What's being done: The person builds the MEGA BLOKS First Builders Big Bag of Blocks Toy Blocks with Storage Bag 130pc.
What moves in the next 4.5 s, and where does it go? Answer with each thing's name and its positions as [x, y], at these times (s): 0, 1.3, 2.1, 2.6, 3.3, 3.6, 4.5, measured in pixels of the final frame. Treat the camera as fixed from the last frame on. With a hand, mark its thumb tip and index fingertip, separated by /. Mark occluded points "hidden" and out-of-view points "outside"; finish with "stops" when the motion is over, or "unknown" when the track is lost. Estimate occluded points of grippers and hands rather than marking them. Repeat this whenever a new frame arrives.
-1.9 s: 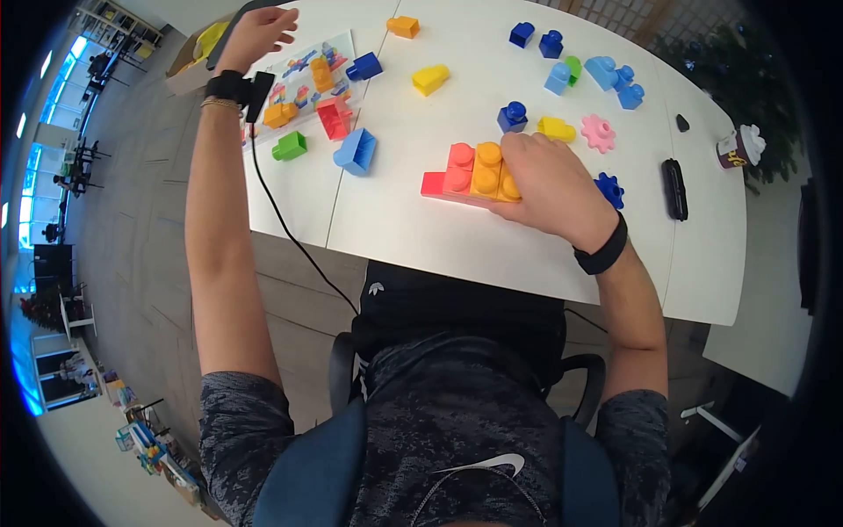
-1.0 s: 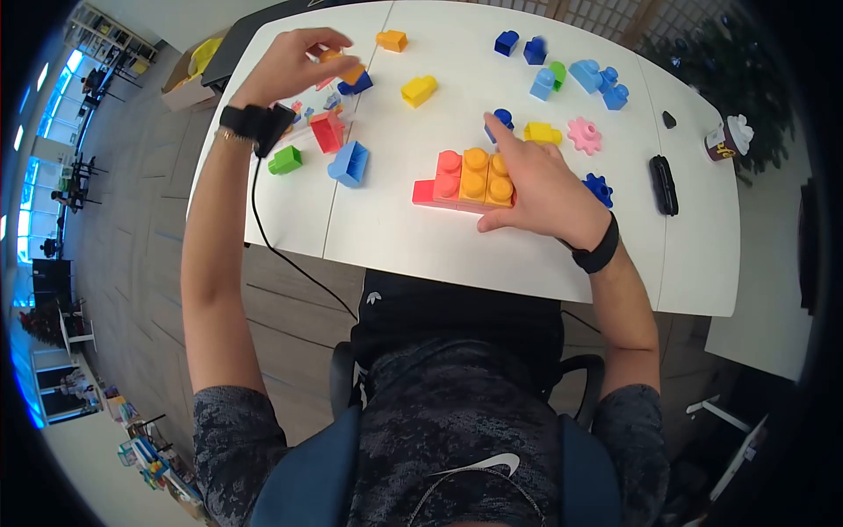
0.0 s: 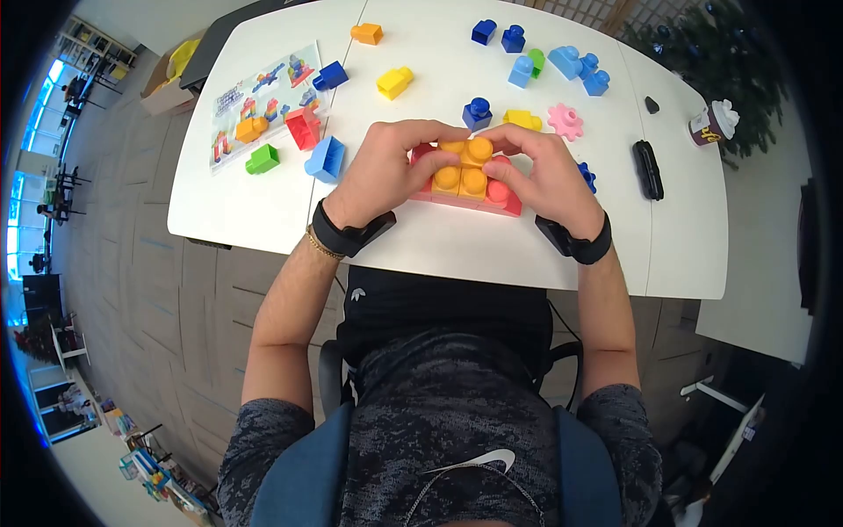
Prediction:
red and orange block base assembly: [462, 187] [462, 187] [462, 187] [462, 187] [462, 187] [462, 187] [458, 168]
orange two-stud block: [465, 150] [466, 147] [466, 147] [466, 147] [466, 147] [466, 147] [467, 127]
light blue rounded axle block: [325, 159] [335, 153] [466, 207] [481, 219] [458, 224] [461, 224] [389, 101]
dark blue gear wheel: [586, 177] [583, 182] [498, 228] [508, 228] [462, 256] [454, 255] [375, 127]
left hand: [452, 156]/[463, 132] [335, 165]/[325, 144] [453, 241]/[442, 184] [457, 247]/[463, 201] [450, 259]/[442, 185] [452, 279]/[445, 193] [390, 145]/[360, 71]
right hand: [488, 161]/[484, 140] [579, 193]/[587, 169] [481, 263]/[517, 217] [488, 259]/[515, 219] [468, 269]/[490, 192] [464, 272]/[472, 201] [484, 176]/[491, 113]

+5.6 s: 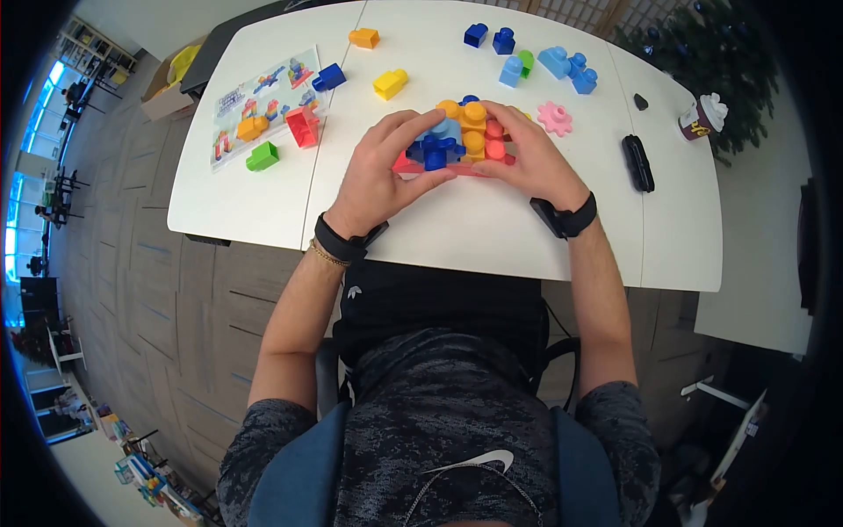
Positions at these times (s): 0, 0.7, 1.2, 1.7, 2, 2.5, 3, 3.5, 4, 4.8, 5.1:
red and orange block base assembly: [474, 153] [466, 149] [466, 149] [466, 149] [466, 149] [466, 149] [454, 163] [454, 166] [399, 161] stops
red rounded axle block: [303, 125] [303, 125] [361, 154] [441, 210] [448, 218] [481, 172] [482, 131] [481, 133] [482, 145] stops
pink gear wheel: [555, 119] [549, 121] [563, 164] [481, 208] [476, 219] [503, 200] [490, 159] [487, 161] [483, 171] stops
yellow single-stud block: [390, 83] [390, 83] [390, 83] [390, 83] [390, 83] [390, 83] [390, 83] [390, 83] [390, 83] [389, 95] [361, 91]
yellow single-stud block: [524, 116] [524, 116] [524, 116] [524, 116] [524, 116] [524, 116] [524, 116] [524, 116] [524, 116] [515, 110] [499, 110]
left hand: [449, 174]/[440, 111] [328, 107]/[290, 67] [397, 184]/[367, 127] [460, 238]/[438, 173] [464, 242]/[442, 183] [494, 227]/[472, 159] [455, 178]/[433, 101] [448, 173]/[431, 108] [364, 108]/[362, 77] [388, 99]/[387, 79] [365, 92]/[362, 84]
right hand: [475, 163]/[480, 101] [558, 121]/[552, 106] [571, 176]/[576, 143] [491, 212]/[488, 182] [475, 223]/[474, 196] [495, 217]/[508, 142] [496, 160]/[489, 113] [498, 162]/[485, 121] [541, 93]/[552, 67] [507, 117]/[519, 98] [442, 56]/[443, 30]

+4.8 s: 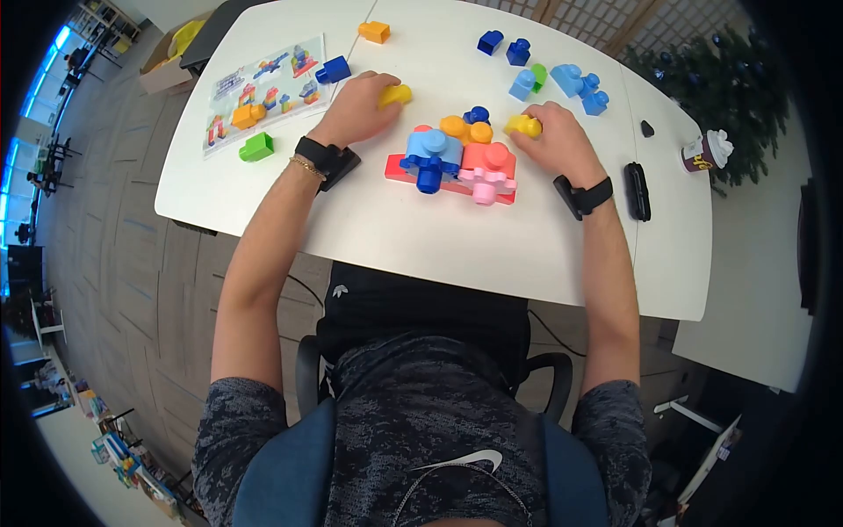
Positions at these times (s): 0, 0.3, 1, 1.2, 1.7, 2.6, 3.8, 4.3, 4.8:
yellow single-stud block: [395, 96] [367, 90] [390, 110] [390, 110] [390, 110] [390, 110] [421, 119] [425, 119] [427, 124]
yellow single-stud block: [523, 126] [506, 124] [506, 124] [506, 124] [506, 124] [506, 124] [515, 139] [516, 145] [515, 146]
orange single-stud block: [248, 116] [248, 116] [250, 114] [255, 97] [430, 112] [425, 135] hidden hidden hidden
orange single-stud block: [374, 32] [374, 32] [395, 35] [456, 30] [507, 124] [510, 157] hidden hidden hidden
left hand: [393, 100]/[394, 79] [370, 91]/[368, 82] [248, 115]/[255, 98] [254, 102]/[256, 81] [420, 117]/[429, 94] [383, 92]/[389, 66] [416, 127]/[430, 90] [421, 128]/[432, 89] [426, 139]/[438, 104]
right hand: [514, 132]/[528, 114] [455, 62]/[460, 34] [401, 37]/[390, 26] [463, 45]/[449, 11] [511, 145]/[504, 109] [523, 139]/[519, 111] [518, 155]/[513, 106] [521, 159]/[513, 117] [517, 160]/[507, 124]

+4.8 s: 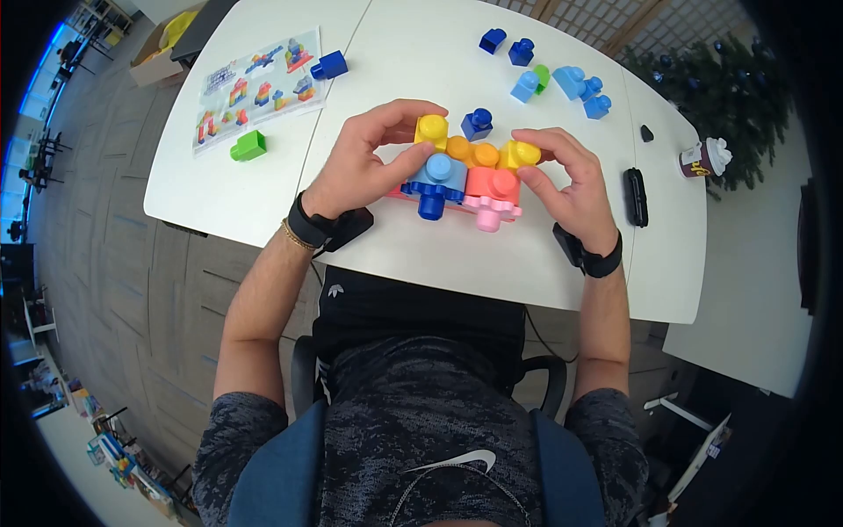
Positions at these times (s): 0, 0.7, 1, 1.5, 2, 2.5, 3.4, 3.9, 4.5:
dark blue single-stud block: [477, 124] [477, 124] [477, 124] [457, 68] [461, 149] [462, 149] [462, 149] hidden hidden
dark blue single-stud block: [522, 51] [516, 55] [527, 55] [507, 131] [494, 147] [493, 156] [493, 156] hidden hidden
dark blue single-stud block: [329, 66] [329, 66] [329, 66] [329, 66] [329, 66] [329, 66] [420, 63] [475, 126] [455, 126]
dark blue single-stud block: [493, 41] [493, 41] [493, 41] [493, 41] [493, 41] [491, 39] [537, 44] [520, 139] [501, 137]
left hand: [428, 146]/[441, 108] [460, 119]/[482, 102] [467, 126]/[497, 89] [461, 91]/[467, 52] [484, 146]/[479, 126] [348, 43]/[330, 26] [415, 67]/[414, 32] [462, 135]/[490, 104] [446, 148]/[466, 111]
right hand: [522, 169]/[513, 132] [514, 48]/[518, 34] [526, 50]/[537, 33] [513, 148]/[508, 74] [496, 164]/[498, 119] [485, 37]/[493, 29] [542, 58]/[536, 9] [520, 167]/[520, 118] [504, 162]/[489, 102]

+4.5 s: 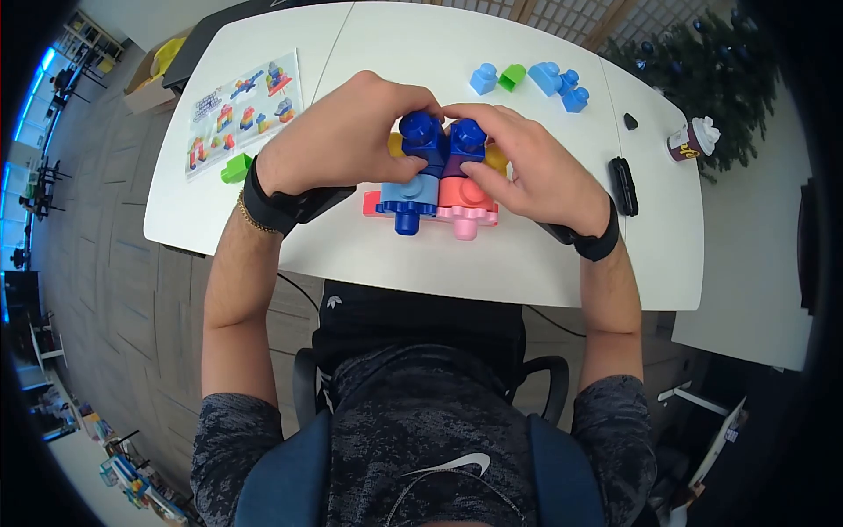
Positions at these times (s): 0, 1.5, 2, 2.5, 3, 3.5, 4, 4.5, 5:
green single-stud block: [236, 169] [236, 169] [237, 168] [259, 159] [303, 115] [394, 137] [393, 140] [398, 143] [397, 148]
green single-stud block: [512, 76] [512, 76] [512, 76] [505, 74] [518, 89] [499, 147] [499, 152] [503, 155] [507, 154]
blue two-stud block: [573, 92] [569, 91] [554, 121] [558, 126] stops
left hand: [413, 157]/[429, 118] [340, 187]/[340, 150] [236, 165]/[214, 157] [275, 153]/[264, 152] [301, 126]/[302, 83] [398, 165]/[397, 114] [401, 170]/[402, 126] [404, 173]/[407, 128] [390, 177]/[398, 109]
right hand: [470, 164]/[448, 107] [564, 70]/[569, 41] [549, 118]/[552, 97] [495, 77]/[505, 69] [524, 88]/[521, 72] [490, 169]/[497, 126] [483, 178]/[485, 137] [486, 182]/[488, 141] [556, 126]/[579, 94]

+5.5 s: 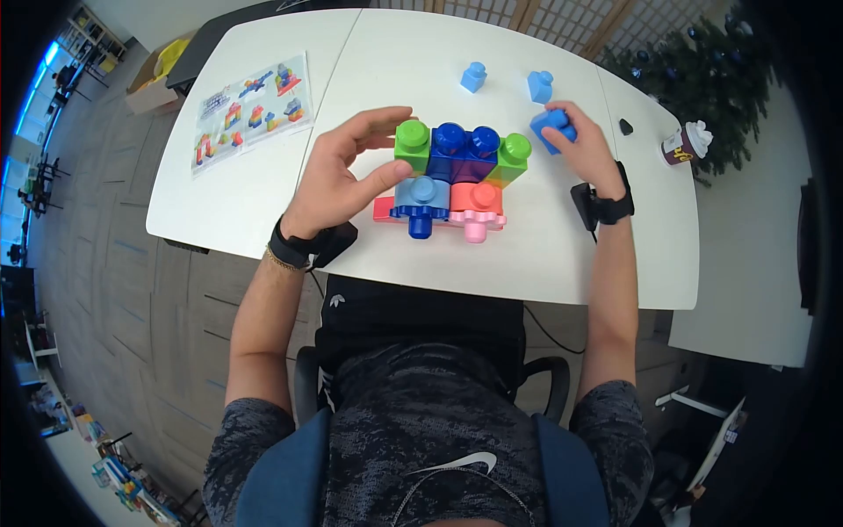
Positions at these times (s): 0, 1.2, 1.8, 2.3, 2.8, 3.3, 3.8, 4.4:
blue two-stud block: [552, 129] [538, 108] [535, 146] [533, 158] [530, 163] [550, 86] [545, 88] [520, 124]
left hand: [412, 168]/[406, 108] [415, 165]/[422, 117] [392, 139]/[421, 112] [402, 151]/[426, 119] [430, 178]/[432, 131] [430, 181]/[433, 130] [420, 176]/[423, 111] [430, 174]/[434, 119]
right hand: [544, 128]/[550, 106] [530, 109]/[531, 91] [521, 153]/[527, 135] [515, 161]/[521, 144] [510, 159]/[517, 141] [529, 96]/[540, 68] [532, 96]/[548, 82] [511, 108]/[528, 99]

